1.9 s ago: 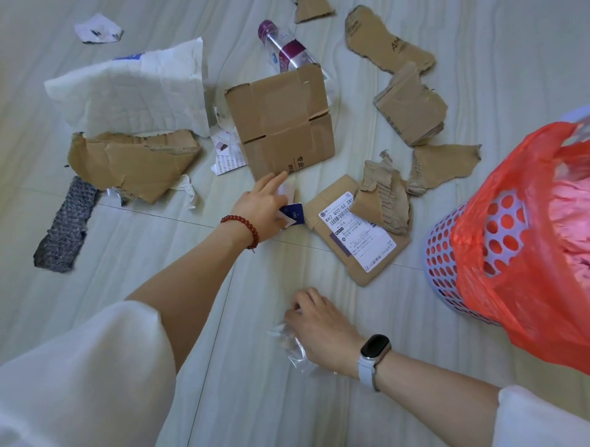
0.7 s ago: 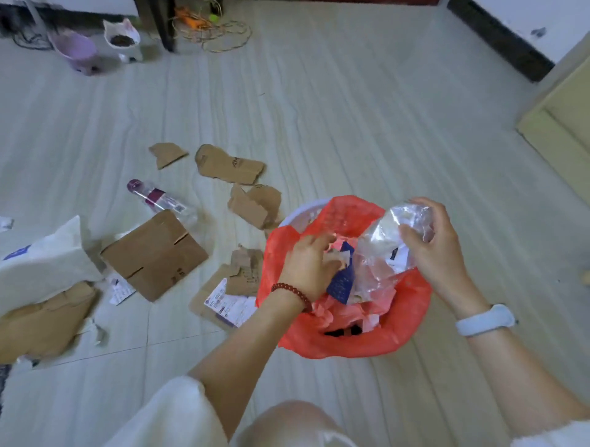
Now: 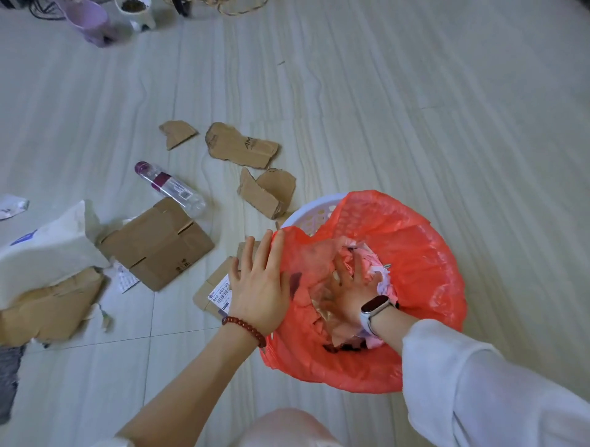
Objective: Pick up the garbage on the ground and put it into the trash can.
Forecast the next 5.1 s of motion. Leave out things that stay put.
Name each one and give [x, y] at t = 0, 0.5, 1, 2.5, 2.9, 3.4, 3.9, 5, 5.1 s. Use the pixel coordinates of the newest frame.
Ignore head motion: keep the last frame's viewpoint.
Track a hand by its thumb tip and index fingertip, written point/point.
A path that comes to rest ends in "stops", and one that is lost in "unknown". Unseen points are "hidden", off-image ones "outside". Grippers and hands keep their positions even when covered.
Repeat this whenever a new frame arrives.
clear plastic wrapper with white label: [355, 309] [357, 310] [343, 267] hidden hidden hidden hidden hidden hidden
black bubble wrap strip: [9, 382] [9, 382] [9, 382] [5, 376] [4, 379] [40, 308] [40, 312] [53, 301] [51, 298]
large torn cardboard piece: [51, 312] [51, 312] [51, 312] [51, 312] [51, 312] [19, 283] [46, 296] [4, 359] [4, 359]
twisted white scrap: [101, 317] [101, 317] [101, 317] [89, 317] [73, 296] [130, 297] hidden [128, 308] [126, 312]
torn printed paper scrap: [125, 277] [125, 277] [125, 277] [125, 277] [125, 277] [125, 277] [123, 264] [125, 272] [123, 277]
crumpled clear plastic film: hidden hidden hidden [89, 237] [89, 237] [89, 237] [89, 237] [96, 253] [95, 255]
flat clear plastic bag: hidden hidden hidden hidden hidden hidden [6, 278] [39, 286] [41, 286]
left hand: [290, 269]/[278, 227] [286, 259]/[281, 224] [266, 262]/[263, 239] [15, 365]/[6, 335] outside [47, 322]/[41, 303] [36, 312]/[47, 304] [70, 317]/[57, 291] [67, 310]/[55, 284]
right hand: [320, 297]/[322, 265] [333, 287]/[335, 236] [316, 316]/[303, 283] [69, 322]/[97, 288] [69, 294]/[82, 273] [126, 264]/[122, 265] [107, 268]/[121, 239] [112, 282]/[128, 280] [121, 287]/[117, 282]

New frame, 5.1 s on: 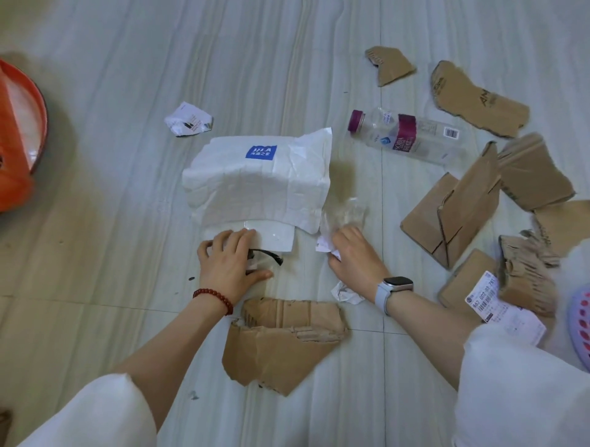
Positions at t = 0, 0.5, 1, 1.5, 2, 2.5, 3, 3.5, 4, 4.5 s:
black bubble wrap strip: [261, 255] [256, 237] [263, 209] [268, 196] [273, 234] [232, 177] [294, 284] [287, 273] [297, 267] [336, 246]
white mailer bag with blue logo: [260, 180] [260, 180] [260, 180] [283, 203] [283, 219] [323, 211] [353, 318] [349, 295] [335, 317] [337, 299]
twisted white scrap: [346, 293] [354, 285] [363, 225] [352, 228] [343, 230] [384, 222] [380, 223] [375, 224] [360, 293] hidden
torn printed paper scrap: [326, 244] [341, 232] [367, 177] [310, 195] [326, 181] [368, 154] [388, 155] [416, 156] hidden hidden
crumpled clear plastic film: [345, 217] [364, 228] hidden hidden hidden hidden hidden hidden hidden hidden
flat clear plastic bag: [258, 240] [266, 236] [291, 236] [264, 236] [283, 272] [263, 135] [377, 183] [292, 180] [319, 136] [342, 178]
left hand: [270, 273]/[251, 236] [223, 262]/[244, 246] [247, 230]/[245, 238] [232, 200]/[251, 196] [250, 236]/[261, 229] [205, 167]/[215, 147] [370, 233]/[340, 187] [291, 232]/[284, 200] [340, 188]/[354, 197] [351, 155]/[392, 187]
right hand: [338, 259]/[336, 252] [356, 248]/[334, 230] [361, 167]/[363, 140] [317, 198]/[310, 181] [320, 195]/[335, 171] [368, 160]/[364, 143] [339, 185]/[345, 184] [408, 155]/[404, 126] [306, 238]/[346, 168] [348, 228]/[349, 168]

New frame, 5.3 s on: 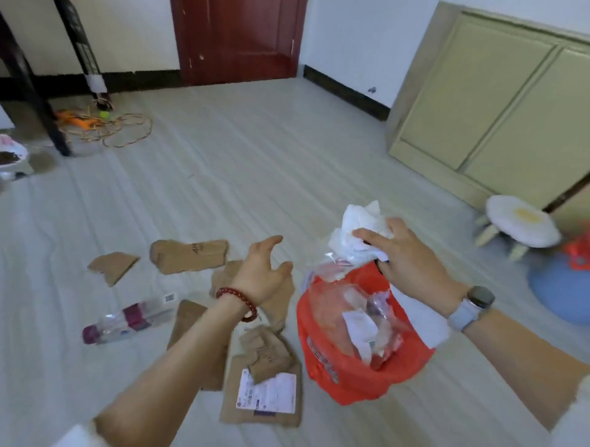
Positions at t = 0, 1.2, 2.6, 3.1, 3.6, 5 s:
white mailer bag with blue logo: [378, 258] [364, 306] [345, 307] [347, 297] [339, 305] hidden
flat clear plastic bag: [332, 272] [340, 293] hidden hidden hidden hidden
left hand: [292, 259]/[283, 233] [316, 299]/[304, 277] [328, 310]/[317, 294] [323, 320]/[317, 331] [316, 304]/[311, 291] outside
right hand: [380, 260]/[353, 235] [345, 309]/[332, 298] [340, 350]/[320, 333] [360, 297]/[346, 291] [334, 354]/[316, 340] outside

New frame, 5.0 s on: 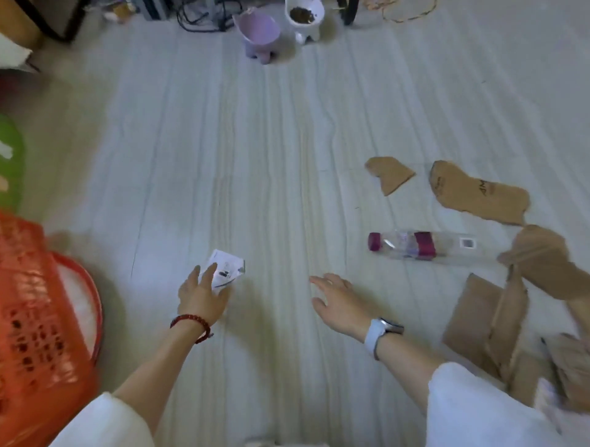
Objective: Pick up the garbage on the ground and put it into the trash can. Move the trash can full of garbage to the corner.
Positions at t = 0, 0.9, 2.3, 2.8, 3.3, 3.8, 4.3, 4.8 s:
crumpled white label: [224, 269] [409, 252] outside hidden hidden hidden outside outside
left hand: [226, 287]/[214, 266] [408, 257]/[408, 257] outside unknown
right hand: [313, 298]/[310, 275] [449, 305]/[428, 296] unknown

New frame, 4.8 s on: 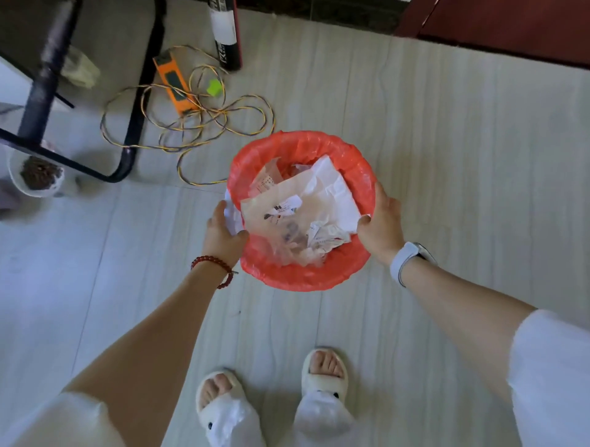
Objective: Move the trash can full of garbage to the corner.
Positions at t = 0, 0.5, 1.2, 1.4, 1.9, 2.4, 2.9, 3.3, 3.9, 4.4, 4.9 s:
lavender perforated trash can with red liner: [301, 210] [306, 218] [306, 218] [306, 218] [301, 219] [303, 220] [393, 41] outside outside outside outside
white mailer bag with blue logo: [300, 205] [299, 217] [299, 217] [299, 217] [290, 220] [300, 215] [396, 10] outside outside outside outside
crumpled white label: [285, 207] [274, 225] [274, 225] [274, 225] [276, 221] [280, 208] outside outside outside outside outside
left hand: [243, 230]/[228, 202] [195, 299]/[186, 276] [205, 355]/[198, 328] [189, 355]/[185, 332] [230, 250]/[213, 239] [222, 226]/[208, 217] outside outside outside outside outside
right hand: [366, 217]/[375, 178] [250, 267]/[238, 255] [230, 313]/[235, 308] [215, 326]/[221, 325] [318, 229]/[321, 208] [376, 176]/[373, 162] outside outside outside [401, 9]/[408, 6] outside/[418, 3]

